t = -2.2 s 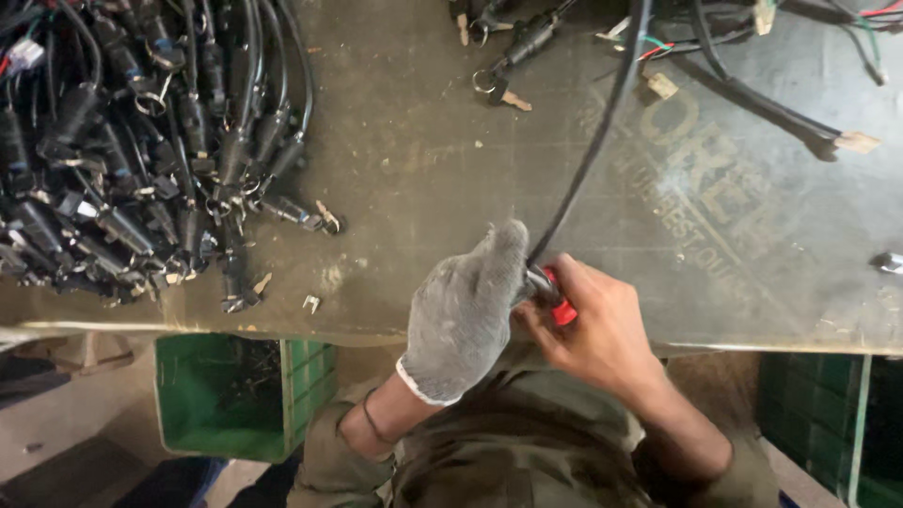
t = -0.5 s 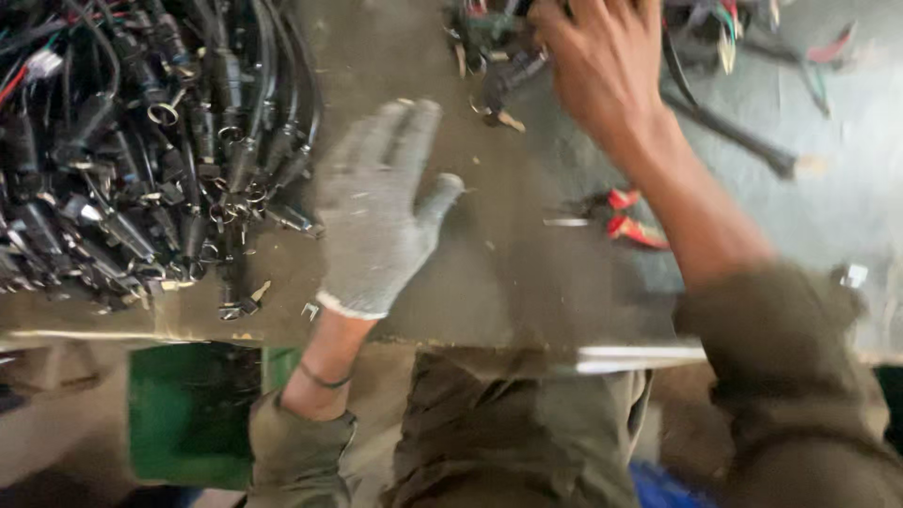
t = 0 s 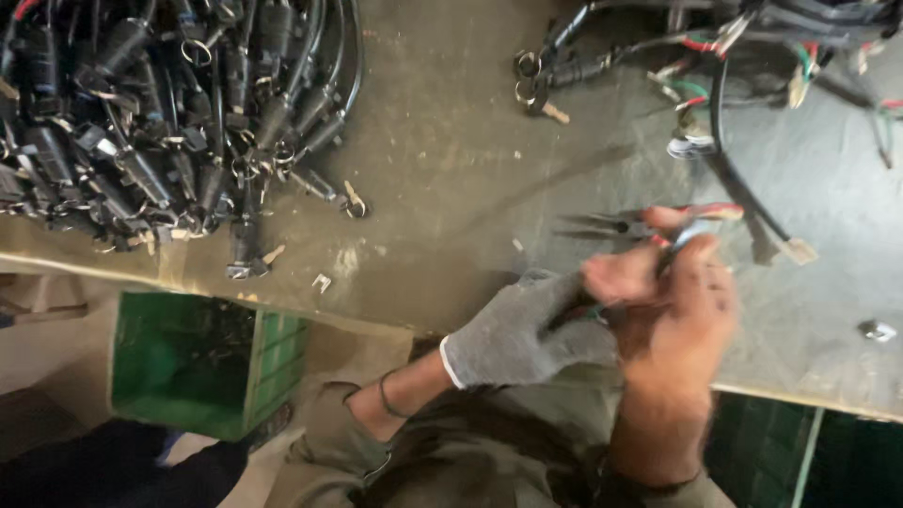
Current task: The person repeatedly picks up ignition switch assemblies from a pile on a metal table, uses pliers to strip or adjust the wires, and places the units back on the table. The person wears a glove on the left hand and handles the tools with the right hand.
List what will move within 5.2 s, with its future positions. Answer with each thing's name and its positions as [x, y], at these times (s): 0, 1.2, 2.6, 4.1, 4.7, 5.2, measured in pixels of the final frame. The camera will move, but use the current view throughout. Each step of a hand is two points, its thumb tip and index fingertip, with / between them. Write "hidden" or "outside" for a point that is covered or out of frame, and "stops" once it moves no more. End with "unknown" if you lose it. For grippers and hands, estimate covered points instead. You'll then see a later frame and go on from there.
red-handled needle-nose pliers: [638, 230] [638, 230] [638, 230] [638, 230] [628, 303] [611, 301]
black ignition switch with cable: [576, 308] [633, 437] [585, 303] [537, 278] [563, 313] [569, 321]
left hand: [585, 319]/[589, 285] [666, 439]/[665, 419] [575, 313]/[576, 280] [545, 300]/[557, 260] [588, 351]/[593, 267] [577, 355]/[589, 254]
right hand: [701, 247]/[677, 222] outside [586, 315]/[580, 283] [569, 322]/[615, 257] [602, 301]/[612, 279] [577, 294]/[610, 282]

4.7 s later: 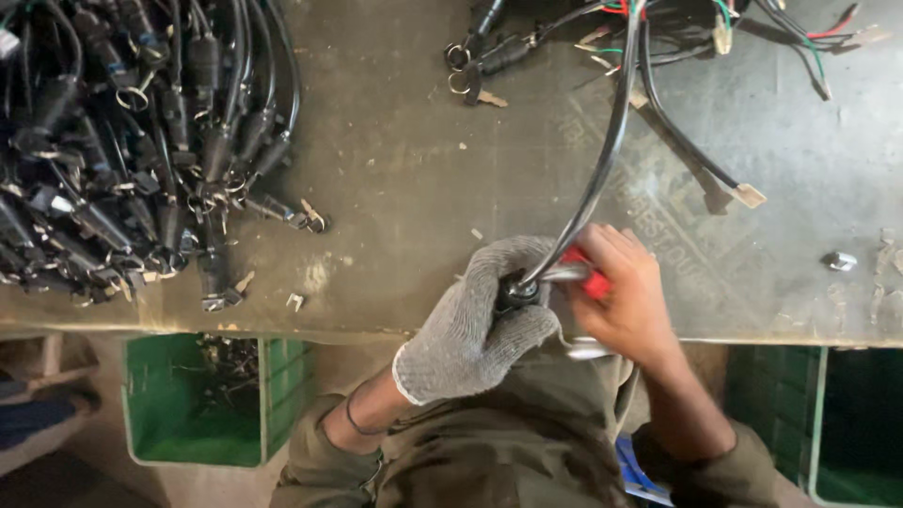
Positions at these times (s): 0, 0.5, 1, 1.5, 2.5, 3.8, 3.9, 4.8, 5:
red-handled needle-nose pliers: [581, 274] [567, 274] [553, 283] [562, 293] [537, 251] [603, 205] stops
black ignition switch with cable: [514, 294] [518, 300] [503, 287] [515, 289] [495, 247] hidden hidden hidden hidden
black ignition switch with cable: hidden hidden hidden hidden hidden hidden hidden [581, 252] [543, 268]
left hand: [543, 326]/[534, 245] [531, 331]/[526, 233] [526, 301]/[499, 231] [504, 307]/[516, 243] [493, 276]/[469, 198] [473, 240]/[447, 176] [498, 260]/[483, 203] [623, 285]/[606, 197] [569, 292]/[565, 233]
right hand: [560, 276]/[565, 252] [537, 273]/[565, 256] [544, 292]/[561, 260] [551, 295]/[568, 277] [525, 257]/[555, 232] outside [693, 81]/[727, 65] [721, 254]/[699, 244] [665, 276]/[656, 257]

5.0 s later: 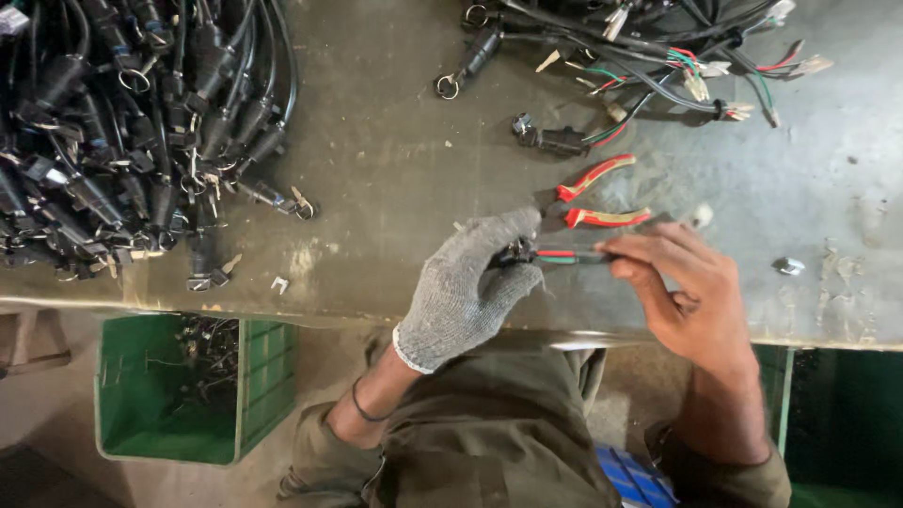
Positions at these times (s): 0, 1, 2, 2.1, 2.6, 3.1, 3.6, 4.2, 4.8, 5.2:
black ignition switch with cable: [514, 254] [517, 245] [525, 241] [526, 243] [512, 235] [525, 235] [506, 230] [466, 202] [526, 223] [509, 223]
left hand: [536, 276]/[532, 220] [535, 269]/[539, 219] [525, 268]/[537, 217] [526, 268]/[538, 221] [517, 258]/[525, 208] [527, 256]/[537, 207] [526, 260]/[532, 201] [457, 210]/[482, 207] [501, 234]/[484, 194] [499, 234]/[466, 200]
right hand: [624, 265]/[616, 248] [573, 264]/[578, 238] [547, 251]/[560, 236] [546, 252]/[561, 242] [539, 247]/[555, 214] [546, 247]/[555, 229] [579, 248]/[614, 205] [593, 233]/[639, 191] [536, 239]/[523, 203] [518, 242]/[508, 201]

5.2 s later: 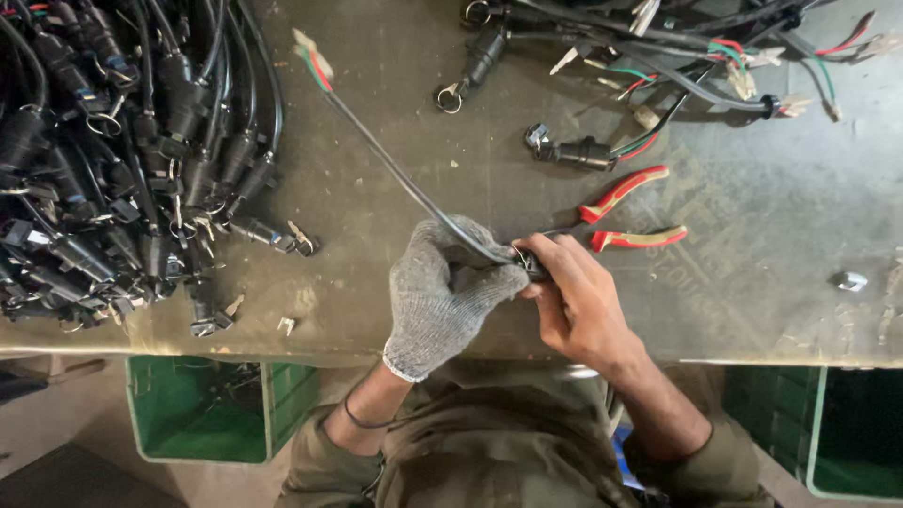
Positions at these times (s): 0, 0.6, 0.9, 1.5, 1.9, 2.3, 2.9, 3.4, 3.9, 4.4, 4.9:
red-handled needle-nose pliers: [601, 226] [601, 226] [601, 226] [601, 226] [684, 261] [558, 287] [552, 283] [549, 286] [550, 296] [555, 268] [627, 237]
black ignition switch with cable: [528, 262] [554, 285] [555, 328] [457, 239] [527, 276] [513, 292] [503, 289] [507, 281] [503, 315] [489, 282] hidden
left hand: [518, 277]/[478, 240] [549, 303]/[562, 257] [535, 347]/[541, 321] [467, 249]/[486, 223] [517, 281]/[548, 256] [508, 291]/[518, 243] [532, 303]/[504, 238] [495, 292]/[498, 241] [523, 345]/[530, 259] [501, 307]/[477, 222] [544, 254]/[527, 159]
right hand: [538, 278]/[526, 239] [552, 283]/[539, 277] [554, 332]/[508, 301] [559, 297]/[584, 206] [592, 292]/[586, 268] [532, 281]/[560, 262] [547, 298]/[555, 265] [540, 288]/[560, 276] [524, 285]/[537, 260] [554, 272]/[575, 245] [674, 154]/[637, 122]

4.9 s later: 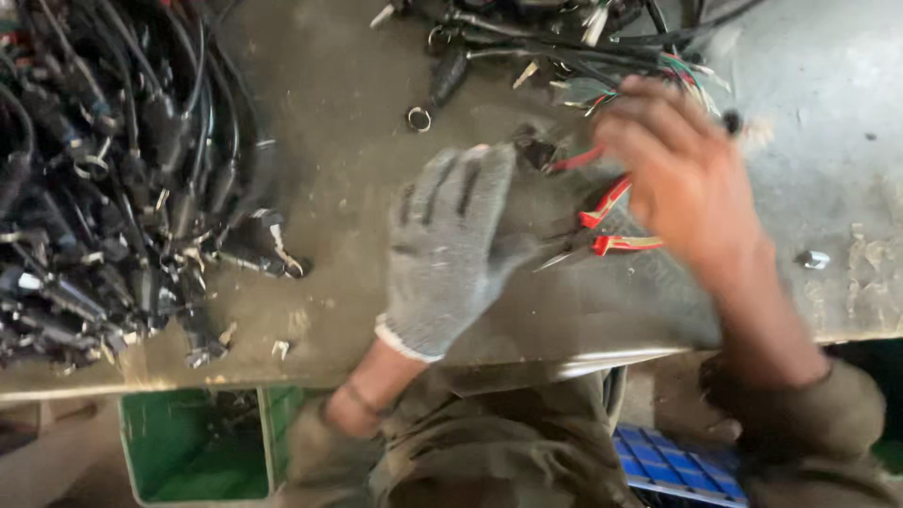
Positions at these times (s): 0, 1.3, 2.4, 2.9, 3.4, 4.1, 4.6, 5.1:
black ignition switch with cable: [536, 152] [484, 315] [543, 299] [510, 258] [519, 278] [532, 257] [516, 282] [508, 343]
left hand: [519, 255]/[492, 167] [476, 316]/[490, 279] [545, 312]/[547, 300] [494, 262]/[486, 244] [512, 309]/[490, 268] [499, 278]/[498, 246] [507, 287]/[513, 248] [494, 372]/[503, 340]
right hand: [628, 153]/[591, 126] [488, 347]/[498, 319] [883, 74]/[815, 177] [524, 279]/[513, 261] [533, 292]/[517, 254] [530, 271]/[522, 251] [523, 279]/[503, 279] [513, 349]/[515, 353]

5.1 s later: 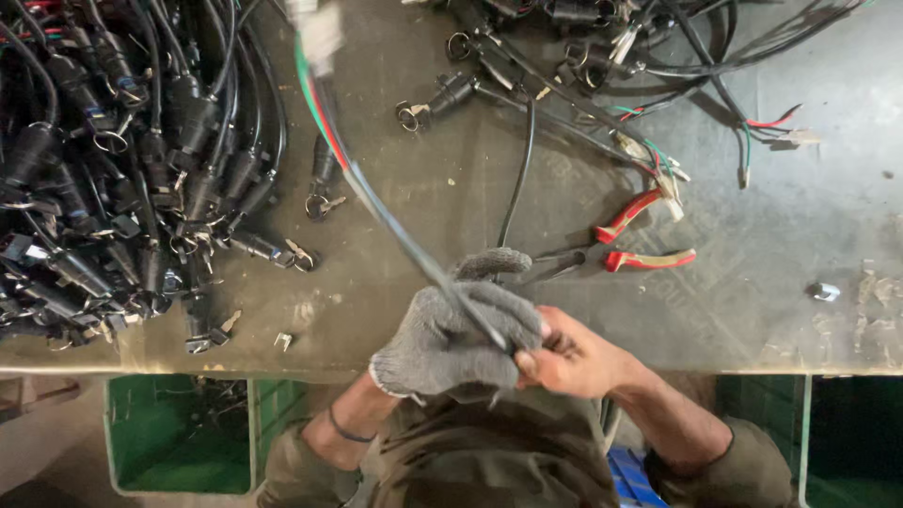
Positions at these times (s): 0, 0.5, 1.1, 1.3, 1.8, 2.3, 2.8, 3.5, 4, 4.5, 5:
red-handled needle-nose pliers: [615, 247] [615, 247] [685, 271] [579, 275] [566, 287] [560, 294] [549, 294] [639, 225] [710, 217] stops
black ignition switch with cable: [519, 353] [517, 268] [532, 292] [535, 296] [518, 307] [515, 300] [513, 291] hidden hidden hidden hidden
black ignition switch with cable: [502, 68] [502, 68] [502, 68] [502, 68] [502, 68] [502, 68] [502, 68] [502, 68] [510, 210] [517, 330] [510, 299]
left hand: [510, 380]/[520, 349] [506, 282]/[522, 245] [520, 298]/[550, 275] [521, 297]/[535, 247] [544, 345]/[530, 244] [523, 313]/[518, 248] [530, 326]/[521, 237] [350, 219]/[323, 180] [421, 266]/[357, 164] [548, 356]/[550, 304] [505, 321]/[520, 294]
right hand: [522, 359]/[523, 363] [539, 307]/[557, 257] [614, 282]/[606, 276] [573, 292]/[573, 258] [535, 286]/[557, 261] [553, 296]/[570, 275] [535, 296]/[556, 271] [577, 246]/[647, 176] [578, 184]/[566, 161] [617, 235]/[592, 219] [560, 342]/[555, 309]

